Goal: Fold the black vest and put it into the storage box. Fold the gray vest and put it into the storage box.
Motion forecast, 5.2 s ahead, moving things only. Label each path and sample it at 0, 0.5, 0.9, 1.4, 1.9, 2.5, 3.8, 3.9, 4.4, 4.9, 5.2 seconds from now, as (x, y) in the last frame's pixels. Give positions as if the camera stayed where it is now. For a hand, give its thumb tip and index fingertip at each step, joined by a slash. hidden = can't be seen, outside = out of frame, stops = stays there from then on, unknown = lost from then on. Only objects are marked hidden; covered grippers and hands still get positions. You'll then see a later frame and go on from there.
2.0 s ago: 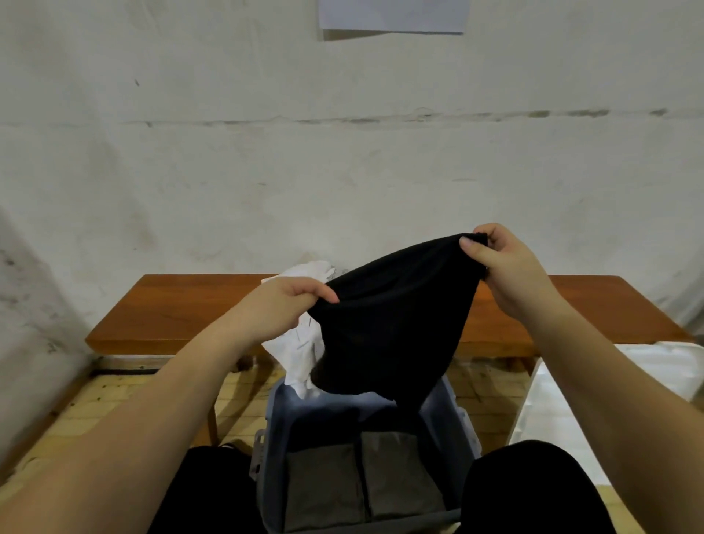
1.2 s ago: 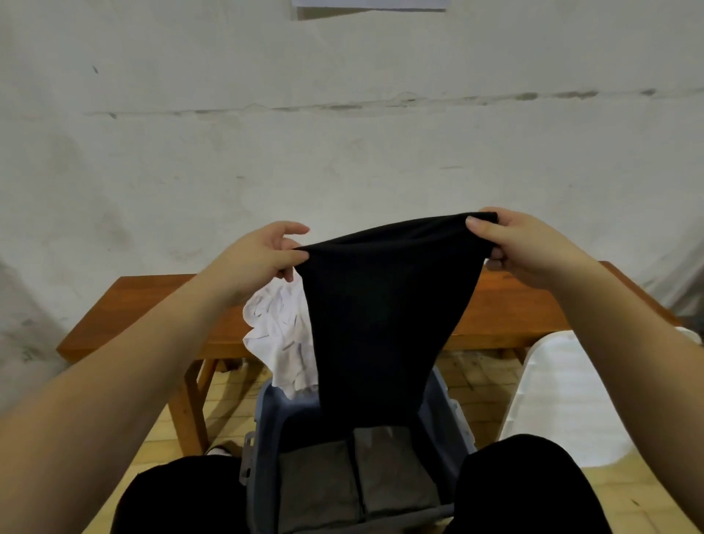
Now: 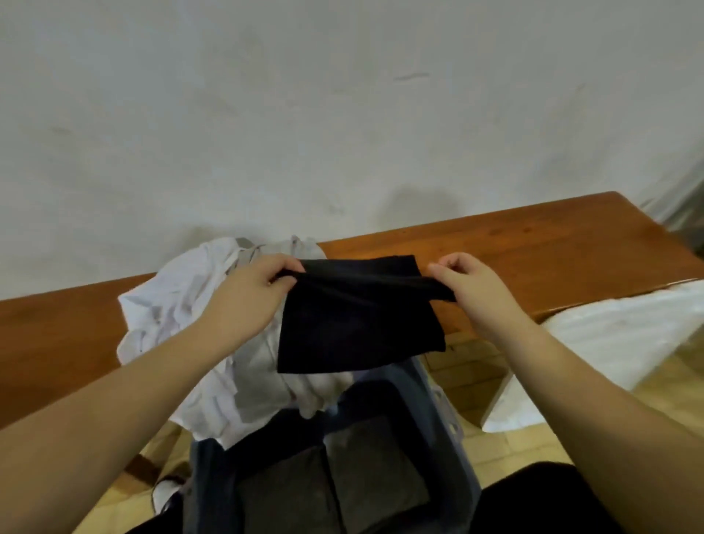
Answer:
black vest: (359, 313) (362, 326) (369, 334) (354, 465) (263, 508) (252, 481) (282, 501) (271, 530) stops
left hand: (290, 281)/(308, 278) (302, 323)/(282, 333) (312, 334)/(311, 333) (301, 443)/(311, 434) (239, 474)/(253, 461) (218, 477)/(220, 476) (255, 530)/outside (270, 496)/(264, 508) (270, 414)/(262, 380) (259, 397)/(262, 389) (249, 359)/(261, 348)
right hand: (429, 269)/(433, 279) (418, 333)/(428, 343) (415, 343)/(414, 341) (433, 455)/(422, 456) (315, 512)/(310, 521) (313, 478)/(307, 483) (333, 503)/(337, 507) (327, 492)/(333, 497) (309, 404)/(300, 359) (311, 362)/(300, 342) (264, 415)/(285, 337)

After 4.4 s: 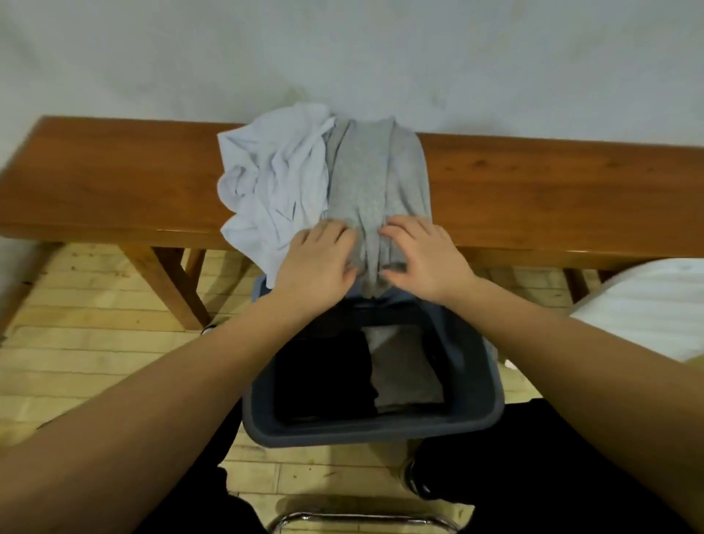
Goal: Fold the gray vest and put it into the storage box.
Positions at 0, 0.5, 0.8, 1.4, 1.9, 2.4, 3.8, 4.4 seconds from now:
gray vest: (376, 193) (381, 192) (389, 196) (461, 143) (472, 10) (478, 25) (293, 200) (477, 286)
left hand: (349, 273)/(347, 241) (344, 254)/(342, 251) (352, 209)/(358, 207) outside outside unknown
right hand: (385, 275)/(384, 234) (394, 238)/(386, 218) (357, 264)/(381, 204) (509, 89)/(494, 107) outside unknown

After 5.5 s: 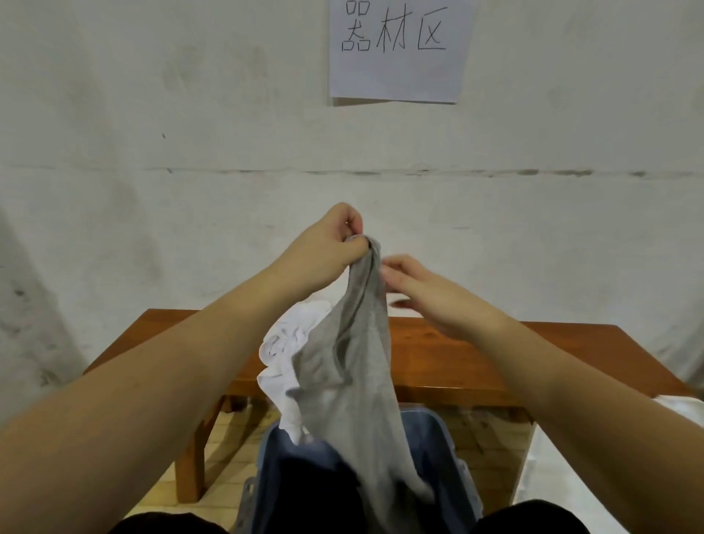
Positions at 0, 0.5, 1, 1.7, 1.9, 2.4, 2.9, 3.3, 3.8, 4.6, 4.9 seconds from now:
gray vest: (354, 385) (372, 374) (375, 367) (360, 379) (368, 381) (369, 411) (339, 400) (344, 398) (362, 424) (362, 388) (357, 392)
left hand: (362, 239)/(362, 233) (373, 314)/(356, 320) (308, 244)/(310, 240) (300, 238)/(289, 232) (310, 243)/(309, 230) (368, 268)/(375, 263) (351, 264)/(358, 257) (311, 259)/(314, 254) (354, 295)/(337, 283) (284, 321)/(289, 317) (243, 303)/(246, 303)
right hand: (372, 267)/(372, 270) (384, 218)/(382, 221) (419, 234)/(421, 239) (434, 243)/(442, 248) (429, 237)/(432, 242) (367, 247)/(363, 251) (349, 389)/(350, 373) (389, 357)/(375, 355) (364, 344)/(349, 342) (425, 309)/(414, 320) (464, 308)/(453, 317)

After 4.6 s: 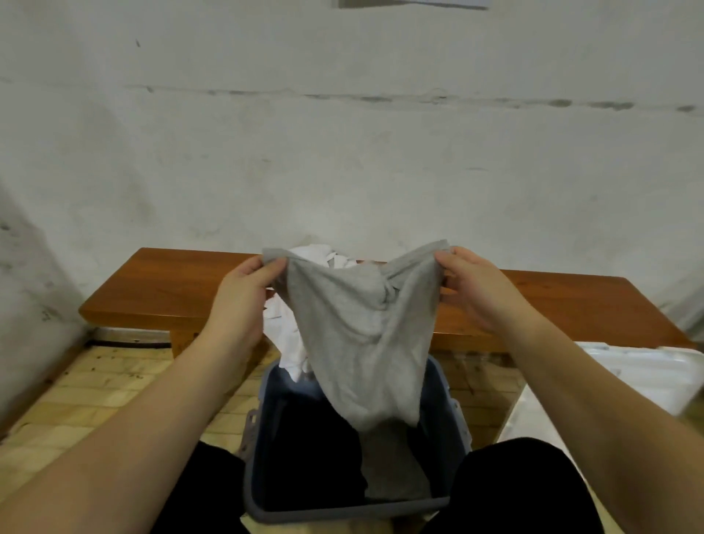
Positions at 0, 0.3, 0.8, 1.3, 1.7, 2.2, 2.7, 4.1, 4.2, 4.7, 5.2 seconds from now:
gray vest: (365, 330) (359, 334) (349, 338) (357, 329) (355, 301) (364, 343) (373, 308) (381, 317) (385, 308) (400, 300) (448, 282)
left hand: (282, 259)/(288, 254) (236, 237)/(240, 239) (212, 245)/(214, 246) (233, 250)/(234, 239) (216, 216)/(209, 227) (265, 161)/(269, 166) (383, 175)/(394, 174) (407, 276)/(360, 235) (402, 332)/(370, 258) (351, 221)/(353, 219) (401, 200)/(404, 204)
right hand: (436, 251)/(424, 262) (479, 251)/(466, 261) (495, 259)/(491, 260) (491, 262)/(491, 257) (508, 238)/(508, 248) (457, 178)/(457, 179) (366, 194)/(372, 189) (381, 193)/(393, 192) (384, 191)/(401, 191) (466, 239)/(462, 218) (508, 225)/(522, 229)

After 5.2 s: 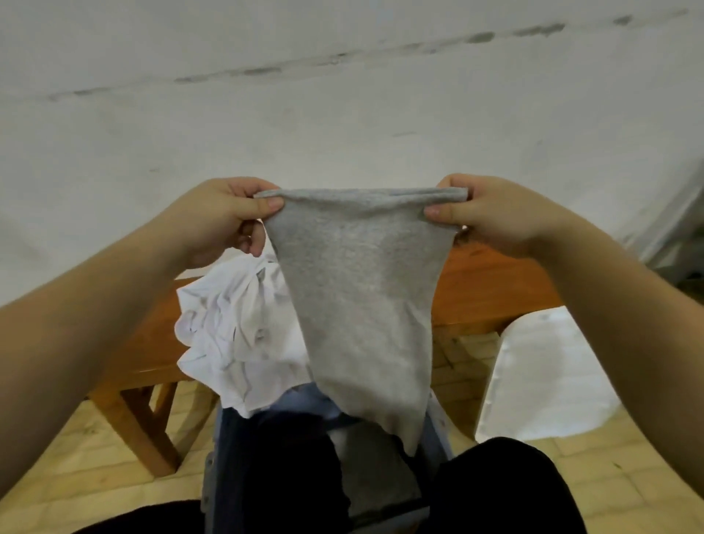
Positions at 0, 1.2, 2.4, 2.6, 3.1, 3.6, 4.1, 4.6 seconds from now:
gray vest: (363, 297) (368, 288) (380, 336) (376, 368) (324, 471) (283, 482) (285, 488) (243, 474)
left hand: (285, 204)/(290, 209) (330, 303)/(338, 298) (351, 348)/(356, 339) (339, 389)/(345, 381) (282, 479)/(286, 476) (247, 508)/(244, 511) (246, 520)/(246, 513) (231, 398)/(233, 395)
right hand: (424, 211)/(440, 214) (420, 308)/(413, 301) (418, 360)/(417, 354) (426, 378)/(417, 370) (369, 457)/(370, 461) (317, 483)/(317, 481) (333, 503)/(342, 501) (280, 405)/(276, 406)

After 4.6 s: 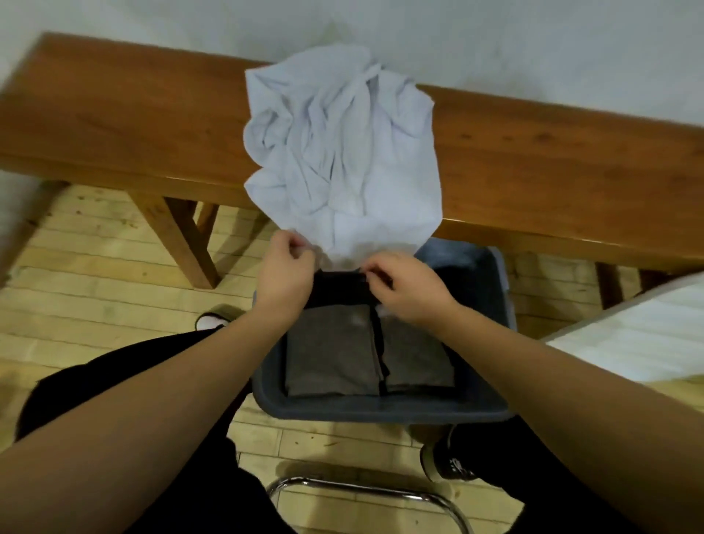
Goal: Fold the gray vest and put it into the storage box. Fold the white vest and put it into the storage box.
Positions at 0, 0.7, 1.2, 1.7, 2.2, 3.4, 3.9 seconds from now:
white vest: (330, 154) (317, 133) (350, 142) (410, 114) (451, 74) hidden hidden
left hand: (309, 252)/(310, 248) (333, 201)/(323, 160) (280, 75)/(298, 92) outside unknown
right hand: (368, 278)/(362, 277) (373, 158)/(364, 156) (497, 22)/(478, 29) outside outside unknown

